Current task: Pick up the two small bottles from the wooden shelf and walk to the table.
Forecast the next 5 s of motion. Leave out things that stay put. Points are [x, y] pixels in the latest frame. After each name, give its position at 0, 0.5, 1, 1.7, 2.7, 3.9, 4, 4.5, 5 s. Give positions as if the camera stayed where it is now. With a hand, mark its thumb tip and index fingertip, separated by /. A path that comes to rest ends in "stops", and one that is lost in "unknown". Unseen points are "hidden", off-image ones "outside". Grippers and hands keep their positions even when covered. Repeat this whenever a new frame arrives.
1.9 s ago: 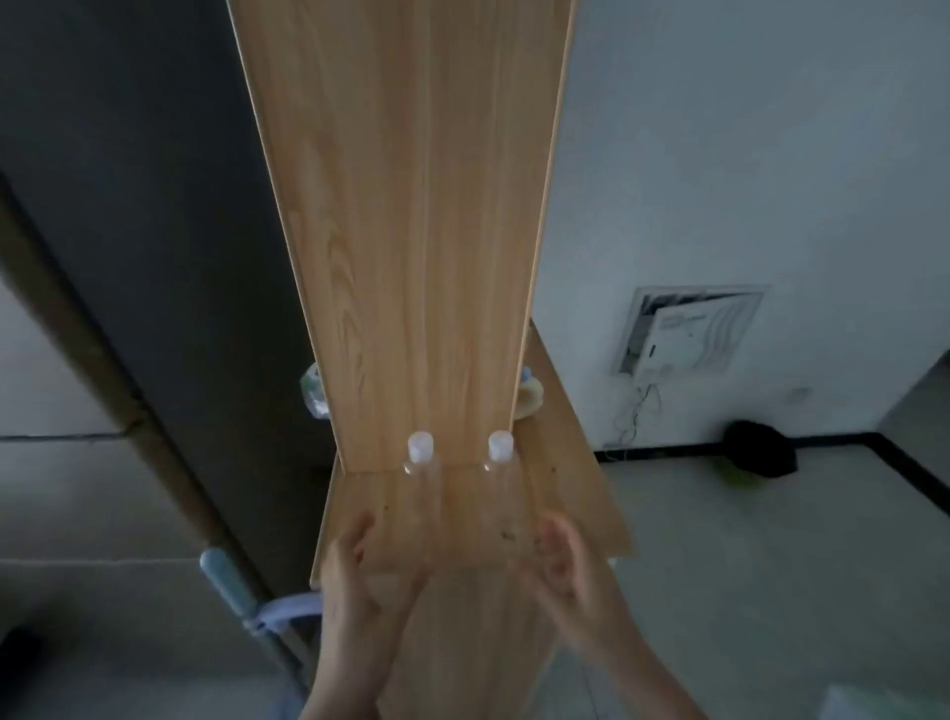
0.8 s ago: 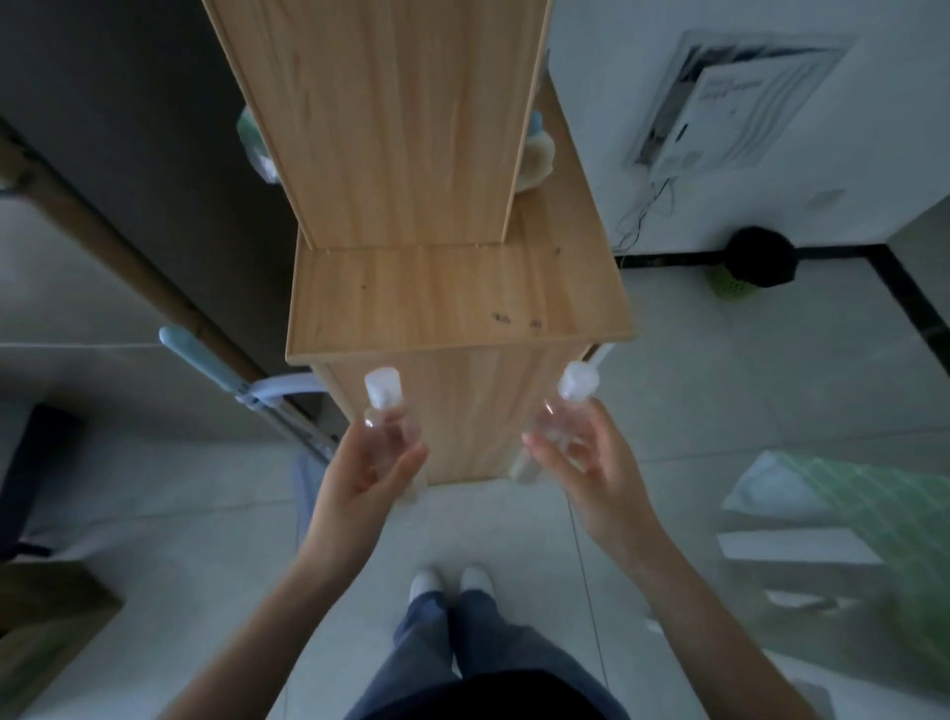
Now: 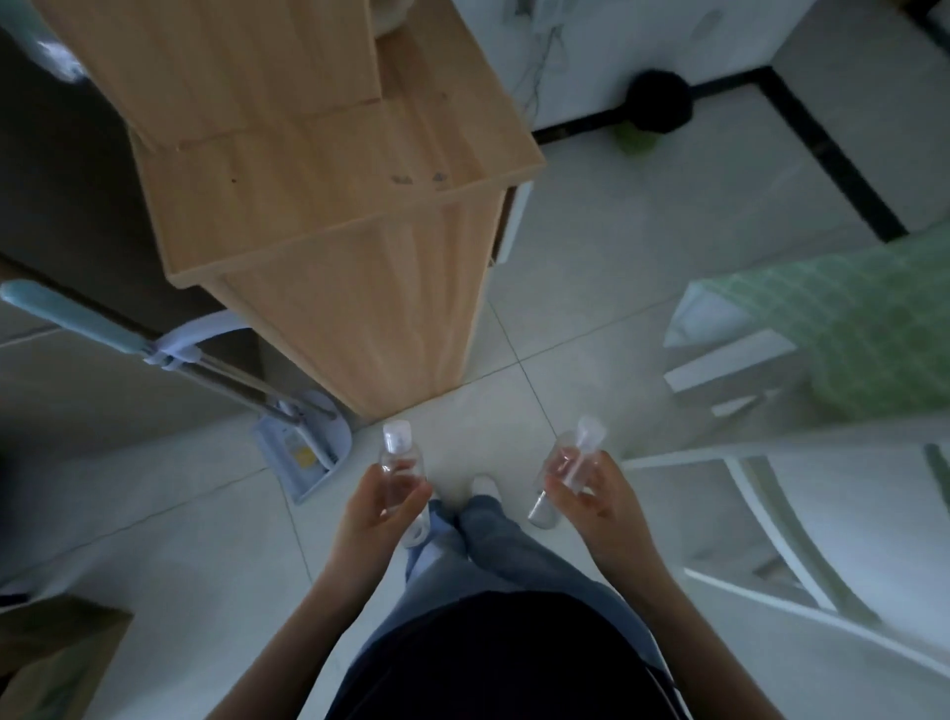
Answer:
small clear plastic bottle: [404, 484] [600, 606] outside outside outside outside outside outside outside
small clear plastic bottle: [563, 475] [762, 702] outside outside outside outside outside outside outside
small white bottle cap: [396, 435] [634, 567] outside outside outside outside outside outside outside
small white bottle cap: [589, 434] [829, 692] outside outside outside outside outside outside outside
left hand: [425, 489]/[421, 469] [612, 611]/[622, 591] outside outside outside outside outside outside outside
right hand: [541, 481]/[549, 465] [730, 690]/[745, 676] outside outside outside outside outside outside outside

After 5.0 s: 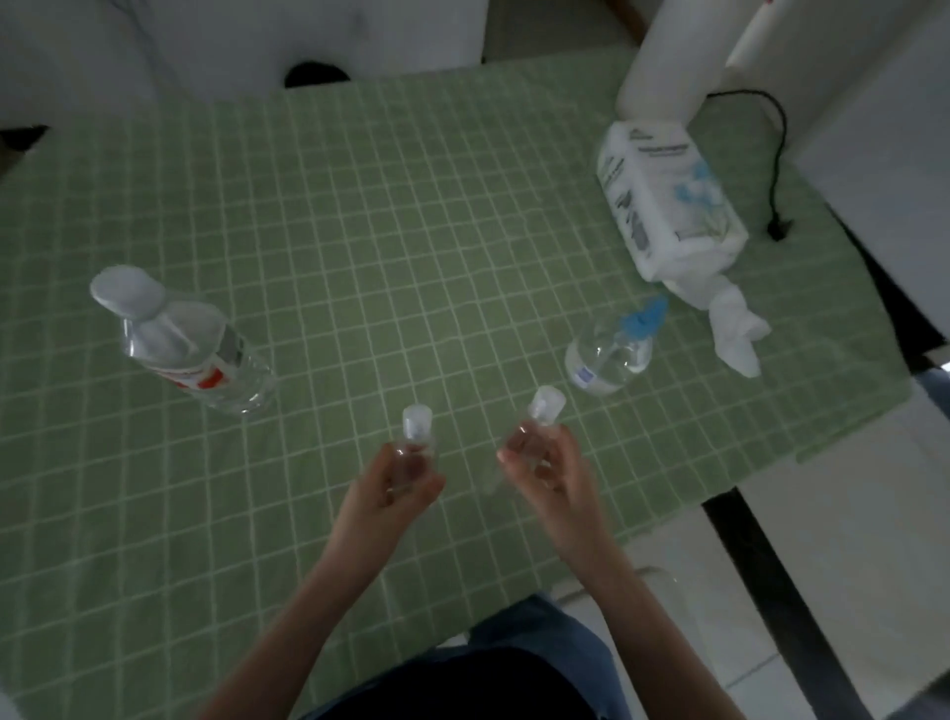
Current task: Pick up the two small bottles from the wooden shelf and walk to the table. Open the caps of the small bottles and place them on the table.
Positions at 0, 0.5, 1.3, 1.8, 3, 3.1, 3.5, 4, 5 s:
small clear plastic bottle: [411, 469] [492, 413] [428, 391] [456, 421] stops
small clear plastic bottle: [524, 445] [594, 369] [528, 417] [554, 515] [556, 534] [555, 533] [543, 536] [533, 527] [507, 393]
small white bottle cap: [417, 422] [497, 380] [422, 363] [456, 401] stops
small white bottle cap: [548, 402] [566, 345] [509, 350] [533, 421] [550, 457] [544, 453] [535, 461] [548, 419] hidden
left hand: [440, 479]/[436, 458] [508, 415]/[489, 383] [459, 390]/[427, 361] [522, 467]/[478, 429] [547, 510]/[513, 466] [542, 509]/[509, 467] [530, 512]/[495, 465] [513, 486]/[497, 471] [504, 375]/[462, 348]
right hand: [497, 455]/[505, 438] [541, 393]/[546, 366] [482, 397]/[484, 372] [517, 481]/[492, 433] [532, 471]/[530, 450] [528, 466]/[528, 447] [523, 471]/[509, 448] [537, 425]/[528, 416] [508, 379]/[517, 373]

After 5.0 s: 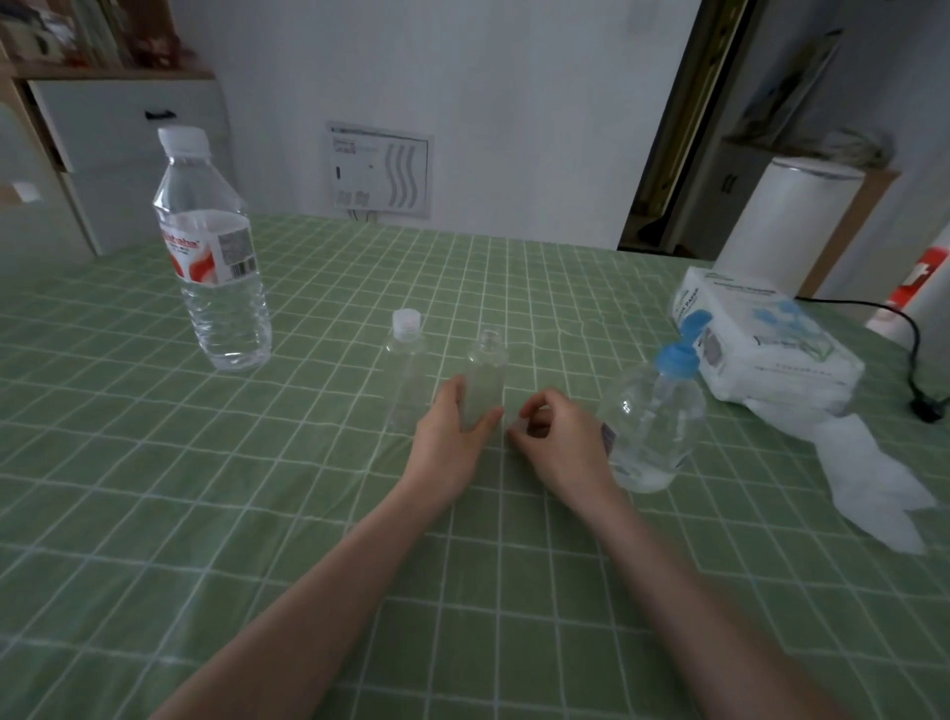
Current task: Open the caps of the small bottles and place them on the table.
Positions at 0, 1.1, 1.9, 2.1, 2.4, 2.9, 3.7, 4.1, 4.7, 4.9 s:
small clear plastic bottle: [405, 377] [414, 407] [409, 490] [415, 492] [419, 496] [423, 491] [400, 464] [367, 452] [402, 451] [472, 444]
small white bottle cap: [407, 324] [431, 353] [458, 454] [468, 449] [472, 453] [479, 448] [508, 412] [459, 468] [456, 480] [456, 480]
left hand: [499, 403]/[463, 368] [450, 410]/[421, 380] [442, 511]/[435, 468] [448, 507]/[438, 450] [454, 510]/[439, 451] [455, 507]/[442, 446] [421, 498]/[423, 464] [396, 464]/[389, 435] [427, 469]/[415, 432] [500, 465]/[476, 434]
right hand: [505, 423]/[517, 414] [472, 431]/[489, 417] [437, 470]/[429, 431] [437, 456]/[462, 451] [442, 466]/[453, 451] [459, 463]/[450, 437] [492, 433]/[482, 403] [442, 471]/[455, 458] [456, 475]/[461, 433] [528, 450]/[516, 433]

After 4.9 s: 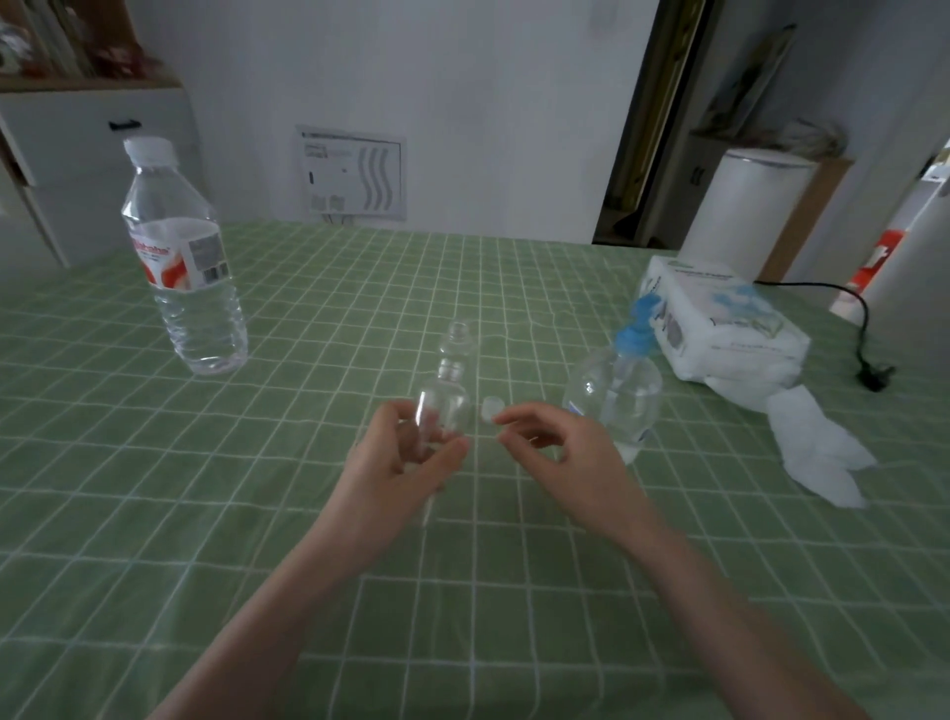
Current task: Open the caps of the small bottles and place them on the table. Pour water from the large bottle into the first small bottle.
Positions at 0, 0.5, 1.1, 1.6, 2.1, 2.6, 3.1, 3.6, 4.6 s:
small clear plastic bottle: [438, 426] [588, 376] [602, 366] [600, 365] [607, 367] [603, 374] [607, 370] [608, 364] [603, 374]
left hand: [466, 445]/[444, 419] [616, 384]/[602, 374] [623, 367]/[621, 352] [620, 369]/[624, 354] [638, 374]/[628, 361] [629, 377]/[629, 365] [631, 381]/[631, 367] [634, 370]/[632, 359] [624, 383]/[626, 378]
right hand: [495, 433]/[484, 417] [670, 379]/[655, 393] [617, 267]/[598, 280] [595, 270]/[581, 316] [602, 292]/[583, 321] [600, 304]/[578, 328] [599, 297]/[580, 322] [583, 287]/[577, 311] [577, 302]/[569, 309]

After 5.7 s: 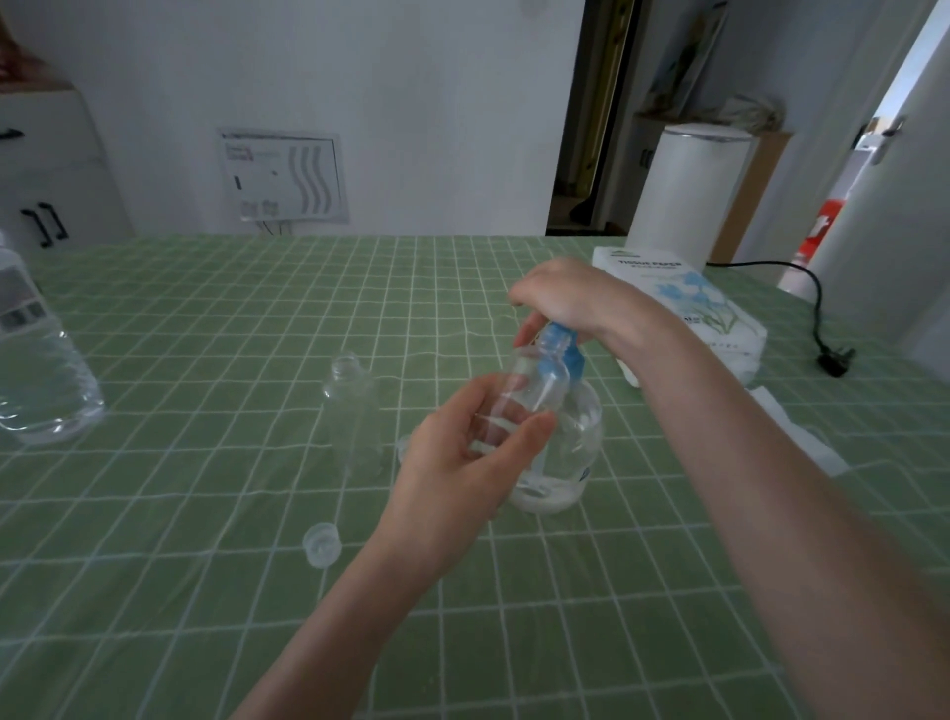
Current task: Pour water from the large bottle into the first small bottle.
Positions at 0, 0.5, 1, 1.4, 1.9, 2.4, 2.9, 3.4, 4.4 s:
left hand: [549, 421]/[553, 398] [547, 429]/[549, 413] [548, 428]/[550, 421] [548, 419]/[553, 396] [546, 423]/[549, 402] [550, 429]/[550, 413] [553, 419]/[553, 399] [547, 422]/[549, 400] [549, 425]/[550, 409]
right hand: [506, 297]/[509, 307] [513, 311]/[518, 322] [512, 312]/[517, 320] [508, 301]/[511, 321] [513, 302]/[514, 315] [514, 313]/[505, 331] [519, 303]/[507, 309] [513, 299]/[512, 302] [509, 325]/[509, 321]

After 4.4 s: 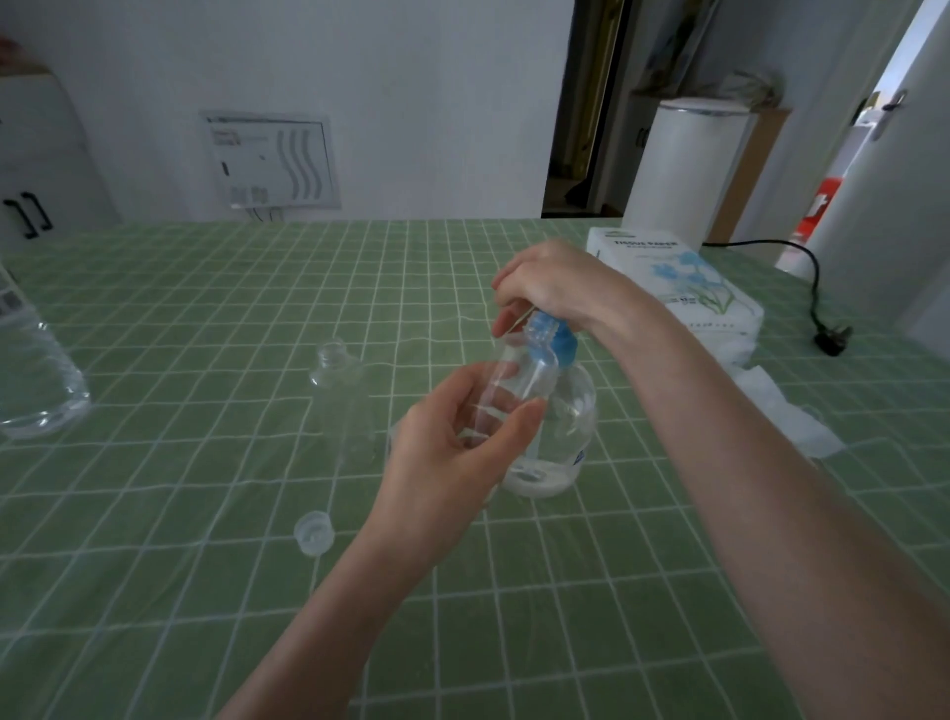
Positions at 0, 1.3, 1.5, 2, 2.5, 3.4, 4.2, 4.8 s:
right hand: [501, 308]/[501, 304] [494, 296]/[491, 294] [505, 312]/[501, 311] [487, 293]/[488, 294] [490, 287]/[491, 293] [494, 287]/[495, 294] [503, 294]/[503, 298] [498, 287]/[496, 293]

